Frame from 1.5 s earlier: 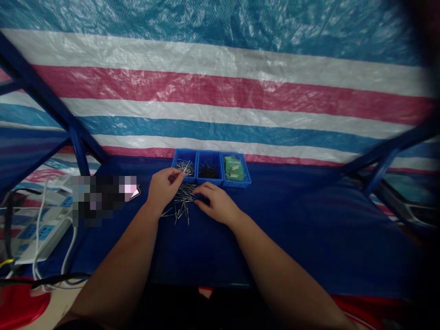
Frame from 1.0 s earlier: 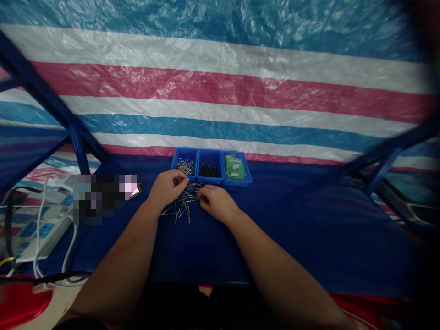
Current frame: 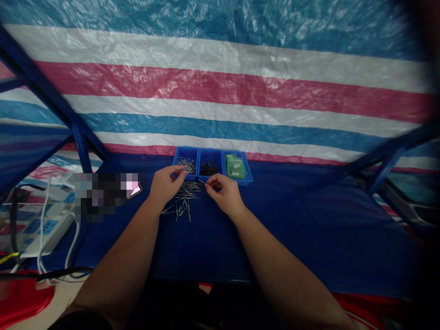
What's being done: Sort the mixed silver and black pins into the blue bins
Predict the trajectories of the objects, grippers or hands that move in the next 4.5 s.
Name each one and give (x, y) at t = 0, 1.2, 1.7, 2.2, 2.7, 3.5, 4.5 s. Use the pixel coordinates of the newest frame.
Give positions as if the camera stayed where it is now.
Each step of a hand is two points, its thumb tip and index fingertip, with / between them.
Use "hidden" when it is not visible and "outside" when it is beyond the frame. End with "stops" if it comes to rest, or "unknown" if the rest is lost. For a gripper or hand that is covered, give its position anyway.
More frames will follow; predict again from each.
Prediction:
silver pin: hidden hidden hidden hidden (197, 187) (185, 171) hidden
left hand: (184, 173)/(185, 168) (185, 171)/(182, 178) (195, 187)/(195, 189) (181, 171)/(179, 167) (192, 187)/(196, 184) (183, 174)/(184, 169) (187, 173)/(188, 174)
right hand: (207, 185)/(207, 186) (198, 199)/(197, 200) (204, 187)/(203, 188) (200, 196)/(198, 192) (202, 190)/(201, 190) (199, 194)/(196, 191) (204, 186)/(203, 181)

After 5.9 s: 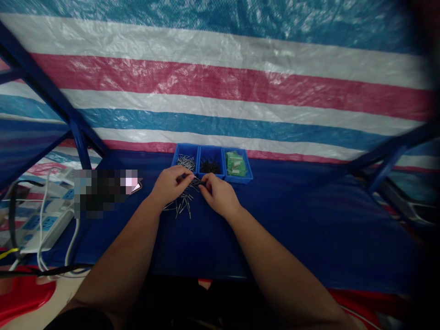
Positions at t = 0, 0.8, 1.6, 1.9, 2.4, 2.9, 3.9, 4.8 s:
silver pin: (197, 178) (188, 168) hidden hidden hidden hidden hidden hidden
silver pin: hidden hidden (200, 190) (198, 178) (182, 165) hidden hidden hidden
left hand: (193, 176)/(194, 177) (186, 172)/(186, 172) (197, 191)/(198, 191) (194, 177)/(196, 176) (180, 167)/(180, 167) (176, 178)/(177, 178) (190, 207)/(187, 183) (195, 207)/(193, 185)
right hand: (202, 186)/(203, 182) (204, 192)/(201, 191) (205, 192)/(204, 191) (205, 188)/(203, 183) (198, 191)/(198, 181) (194, 192)/(196, 181) (193, 194)/(192, 182) (199, 194)/(195, 190)

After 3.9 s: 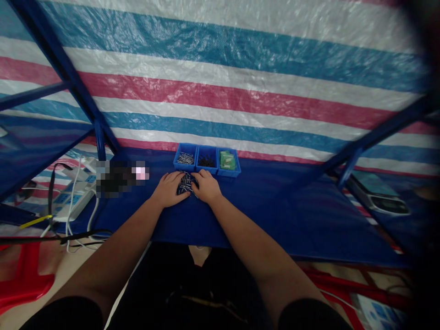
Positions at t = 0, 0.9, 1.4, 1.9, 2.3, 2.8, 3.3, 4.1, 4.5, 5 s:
left hand: (189, 193)/(187, 174) (193, 194)/(192, 176) (188, 183)/(184, 173) (174, 181)/(177, 177) (178, 182)/(183, 179) (178, 183)/(181, 180) (177, 181)/(178, 179) (178, 177)/(176, 172) (177, 156)/(174, 156) (189, 164)/(192, 161)
right hand: (192, 182)/(191, 174) (197, 183)/(193, 181) (202, 183)/(200, 180) (196, 195)/(197, 175) (191, 185)/(192, 173) (192, 184)/(191, 178) (195, 184)/(193, 179) (201, 183)/(194, 178) (203, 181)/(197, 178) (203, 176)/(200, 174)

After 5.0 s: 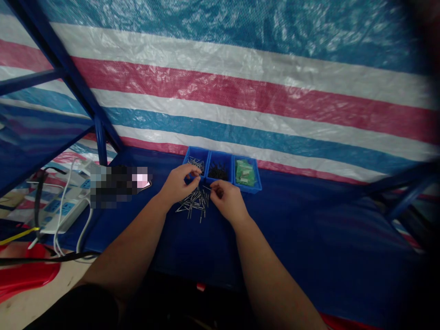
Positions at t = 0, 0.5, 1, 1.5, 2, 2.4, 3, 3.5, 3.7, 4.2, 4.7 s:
silver pin: (204, 178) (208, 181) (194, 167) hidden hidden hidden hidden hidden hidden hidden hidden
silver pin: hidden hidden hidden (209, 191) (200, 172) hidden hidden hidden hidden hidden hidden
left hand: (197, 178)/(201, 174) (202, 180)/(205, 180) (192, 168)/(191, 171) (206, 191)/(207, 192) (195, 173)/(194, 171) (196, 176)/(195, 177) (202, 187)/(203, 188) (202, 189)/(203, 189) (202, 189)/(204, 190) (204, 192)/(203, 193) (204, 192)/(206, 194)
right hand: (214, 192)/(210, 188) (213, 186)/(215, 178) (210, 200)/(207, 196) (211, 193)/(211, 193) (210, 191)/(210, 188) (212, 199)/(208, 195) (213, 198)/(209, 195) (214, 196)/(210, 192) (215, 200)/(209, 194) (213, 192)/(210, 188) (211, 193)/(208, 189)

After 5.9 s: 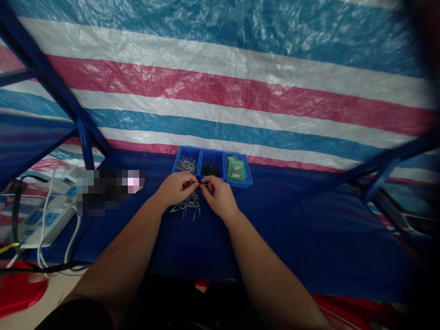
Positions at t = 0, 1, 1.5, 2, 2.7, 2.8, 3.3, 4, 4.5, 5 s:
silver pin: hidden (200, 189) (199, 176) (189, 171) hidden hidden hidden hidden hidden hidden
silver pin: hidden hidden hidden hidden (199, 184) (200, 179) (186, 169) hidden hidden hidden
silver pin: hidden hidden hidden hidden hidden hidden (200, 202) (204, 187) (199, 176) (189, 169)
left hand: (197, 185)/(198, 186) (195, 187)/(198, 185) (193, 177)/(195, 177) (187, 175)/(189, 173) (197, 184)/(196, 186) (194, 177)/(193, 179) (185, 172)/(185, 172) (200, 190)/(202, 187) (193, 175)/(194, 174) (186, 173)/(188, 168)
right hand: (203, 186)/(202, 184) (205, 195)/(203, 193) (205, 187)/(205, 177) (200, 195)/(197, 195) (203, 186)/(202, 185) (204, 186)/(204, 181) (205, 206)/(200, 202) (205, 188)/(206, 187) (205, 185)/(205, 181) (205, 199)/(201, 195)

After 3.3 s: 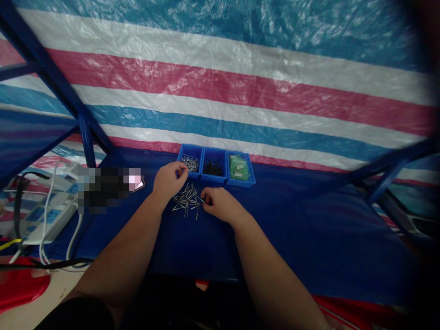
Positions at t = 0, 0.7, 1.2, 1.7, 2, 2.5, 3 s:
silver pin: (202, 201) (207, 186) (202, 174) (191, 167) hidden hidden hidden
silver pin: hidden hidden hidden hidden (202, 187) (204, 172) (191, 168)
left hand: (188, 170)/(188, 170) (203, 189)/(205, 186) (196, 173)/(197, 172) (188, 171)/(190, 167) (198, 185)/(203, 182) (195, 173)/(197, 172) (188, 169)/(187, 170)
right hand: (207, 205)/(202, 201) (208, 187)/(209, 186) (208, 184)/(208, 180) (207, 198)/(203, 194) (207, 193)/(206, 190) (209, 185)/(213, 176) (205, 205)/(200, 203)

